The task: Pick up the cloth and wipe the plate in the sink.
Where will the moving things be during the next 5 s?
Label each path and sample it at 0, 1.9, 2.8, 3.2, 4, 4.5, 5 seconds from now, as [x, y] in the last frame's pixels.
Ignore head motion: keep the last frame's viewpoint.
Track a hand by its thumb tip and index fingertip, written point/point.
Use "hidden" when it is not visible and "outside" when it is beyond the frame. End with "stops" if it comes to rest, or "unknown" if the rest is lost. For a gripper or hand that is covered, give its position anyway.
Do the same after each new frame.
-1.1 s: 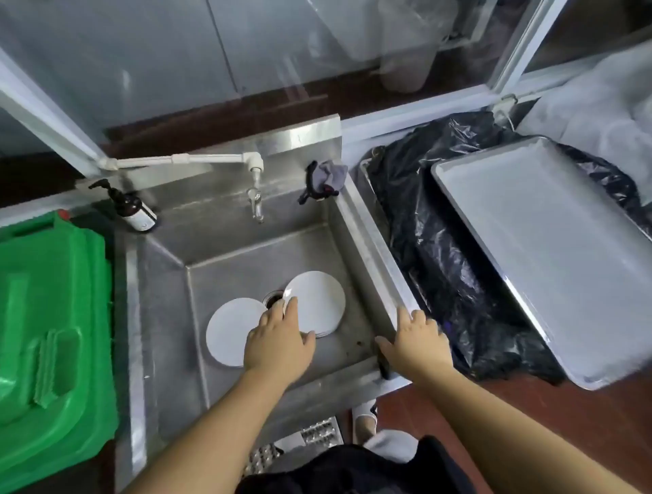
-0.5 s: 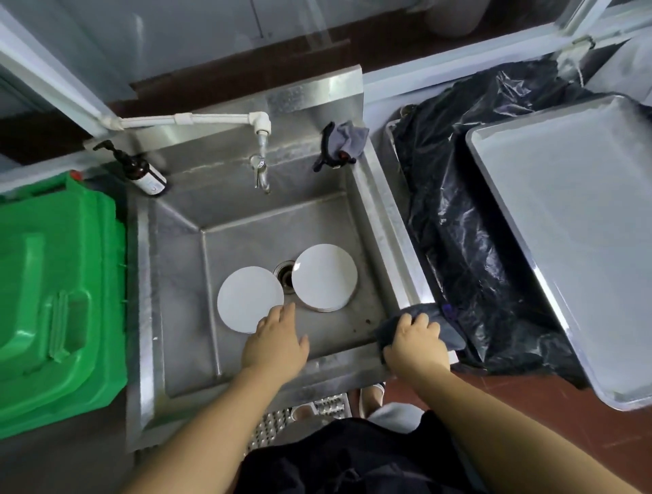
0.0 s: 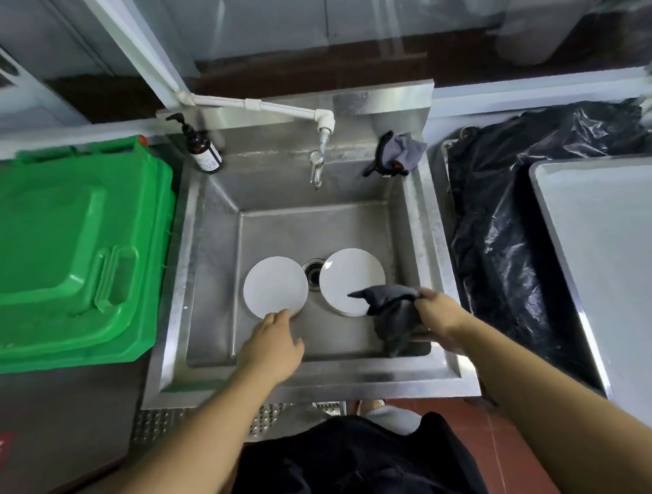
dark grey cloth: [393, 314] [341, 298] [334, 272] [277, 219] [289, 242] [310, 186] [304, 238]
white round plate: [275, 287] [275, 286] [258, 280] [285, 260] [299, 237] [291, 225] [310, 231]
left hand: [297, 335]/[286, 310] [257, 304]/[257, 308] [242, 297]/[245, 286] [258, 282]/[265, 262] [263, 273]/[264, 220] [262, 270]/[255, 205] [282, 272]/[282, 211]
right hand: [416, 307]/[400, 301] [344, 299]/[347, 294] [344, 263]/[338, 251] [282, 232]/[273, 234] [280, 269]/[258, 224] [313, 180]/[319, 140] [288, 240]/[277, 184]

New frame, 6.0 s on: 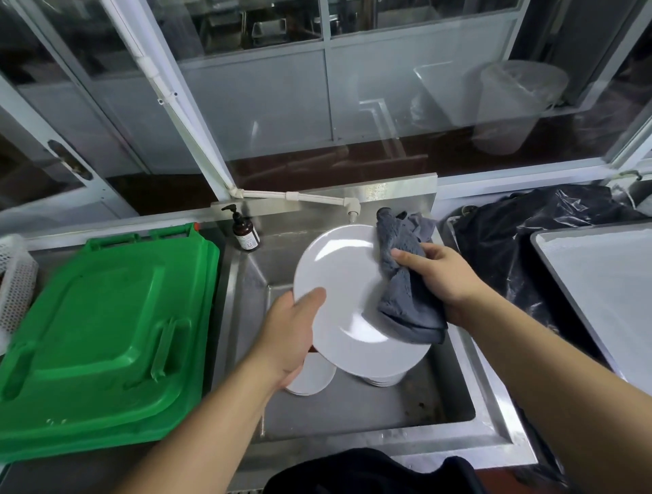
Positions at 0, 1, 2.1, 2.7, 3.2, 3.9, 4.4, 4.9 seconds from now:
dark grey cloth: [410, 283] [407, 277] [394, 302] [408, 282] [403, 300] [392, 296] [417, 277] [397, 302]
white round plate: [364, 301] [354, 279] [354, 280] [361, 300] [359, 289] [352, 279] [368, 289] [357, 277]
left hand: [322, 294]/[337, 295] [314, 272]/[325, 278] [321, 288]/[337, 288] [314, 278]/[329, 285] [321, 288]/[338, 283] [316, 277]/[329, 278] [325, 278]/[341, 278] [334, 292]/[349, 280]
right hand: [391, 253]/[388, 260] [400, 244]/[395, 253] [400, 270]/[393, 272] [394, 253]/[389, 258] [404, 269]/[396, 274] [402, 263]/[397, 272] [404, 246]/[399, 251] [404, 269]/[397, 279]

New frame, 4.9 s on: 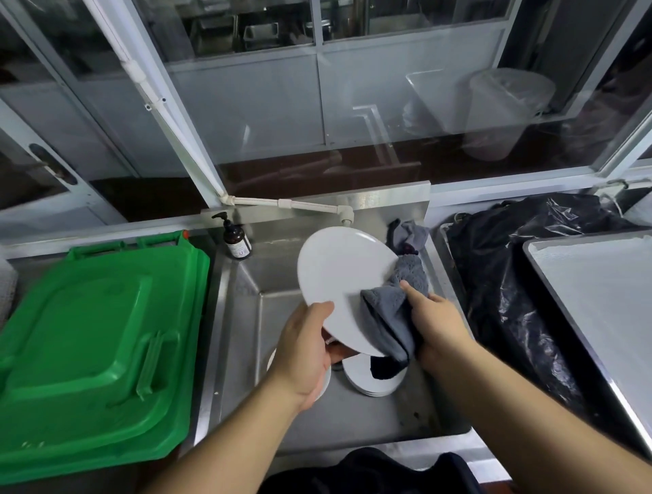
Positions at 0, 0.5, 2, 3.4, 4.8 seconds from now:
dark grey cloth: [392, 316] [371, 322] [386, 322] [421, 284] [415, 299]
white round plate: [351, 291] [352, 285] [359, 296] [328, 298] [347, 295]
left hand: [329, 308]/[344, 295] [335, 296]/[339, 267] [379, 334]/[373, 259] [288, 300]/[299, 286] [304, 266]/[315, 262]
right hand: [399, 282]/[393, 292] [367, 302]/[364, 267] [362, 266]/[352, 281] [437, 246]/[401, 256] [404, 261]/[382, 270]

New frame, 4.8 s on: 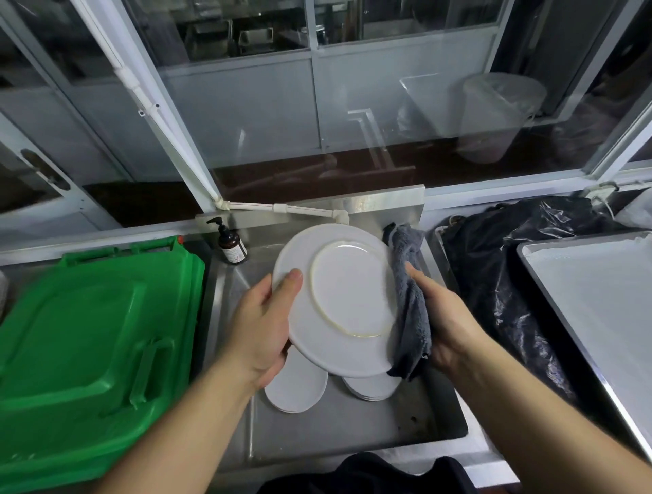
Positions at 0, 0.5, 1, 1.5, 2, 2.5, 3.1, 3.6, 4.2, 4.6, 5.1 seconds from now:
dark grey cloth: [410, 304] [406, 309] [399, 310] [421, 309] [383, 319] [408, 309] [415, 313] [388, 314] [370, 286] [358, 316] [358, 294]
white round plate: [341, 300] [339, 296] [340, 294] [349, 305] [337, 287] [340, 315] [350, 298] [341, 280] [363, 310] [340, 287] [346, 296]
left hand: [298, 273]/[309, 269] [302, 286]/[309, 275] [299, 271]/[306, 265] [299, 271]/[310, 268] [311, 293]/[313, 277] [286, 273]/[303, 270] [307, 295]/[316, 280] [336, 301]/[344, 284] [351, 327]/[361, 312] [337, 308]/[352, 293] [356, 331]/[366, 322]
right hand: [399, 266]/[377, 275] [398, 271]/[371, 276] [403, 267]/[375, 273] [399, 262]/[374, 272] [397, 272]/[370, 280] [390, 265]/[371, 279] [408, 269]/[384, 279] [390, 278]/[400, 265] [360, 239]/[343, 236] [360, 281]/[365, 259] [336, 251]/[351, 224]

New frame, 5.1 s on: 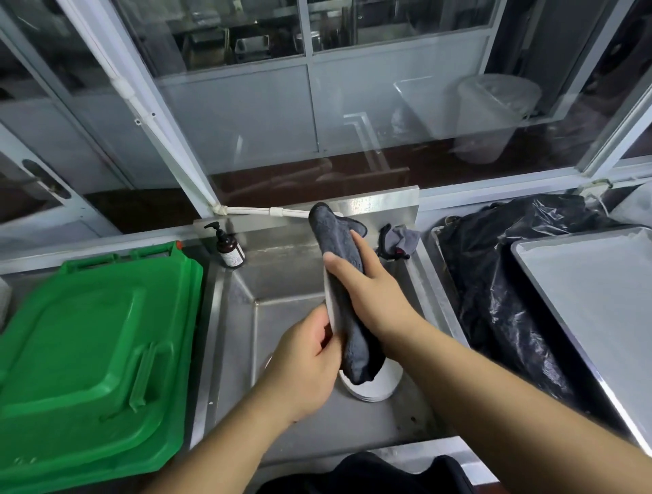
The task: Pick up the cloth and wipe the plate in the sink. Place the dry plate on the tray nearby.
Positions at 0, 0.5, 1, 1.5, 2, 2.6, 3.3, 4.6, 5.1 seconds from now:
dark grey cloth: [348, 293] [413, 324] [475, 378] outside outside hidden outside outside outside
white round plate: [336, 295] [358, 303] [405, 336] [515, 449] outside outside outside [640, 318] [649, 317]
left hand: [346, 329]/[357, 320] [332, 352]/[374, 309] [351, 346]/[362, 340] [448, 427]/[467, 425] outside outside outside [618, 330]/[609, 317] [629, 336]/[610, 326]
right hand: [326, 252]/[340, 225] [399, 290]/[384, 289] [459, 350]/[449, 332] outside outside unknown

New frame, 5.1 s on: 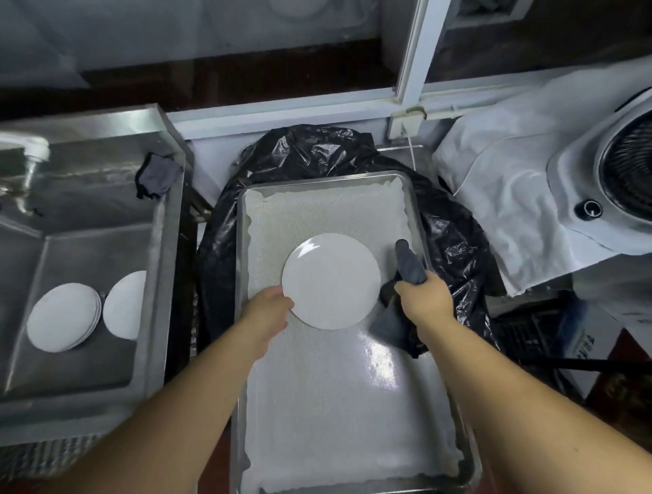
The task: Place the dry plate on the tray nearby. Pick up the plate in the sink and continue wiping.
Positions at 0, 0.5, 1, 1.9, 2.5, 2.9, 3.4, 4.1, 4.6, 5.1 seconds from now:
dark grey cloth: [403, 304] [394, 350] [237, 447] outside [7, 359] [14, 343] [61, 331] [87, 325] [81, 333] [41, 342]
white round plate: [63, 317] [63, 317] [63, 317] [63, 317] [63, 317] [63, 317] [63, 317] [64, 315] [60, 314] outside
left hand: [292, 301]/[294, 289] [255, 390]/[250, 358] outside outside outside outside outside/[5, 344] [42, 338]/[40, 342] [35, 338]/[35, 335] outside
right hand: [400, 285]/[406, 281] [384, 333]/[386, 330] [215, 442]/[215, 430] outside [1, 357]/[9, 344] [12, 340]/[26, 328] [63, 314]/[75, 314] [87, 312]/[99, 314] [80, 319]/[93, 321] [44, 322]/[60, 322]

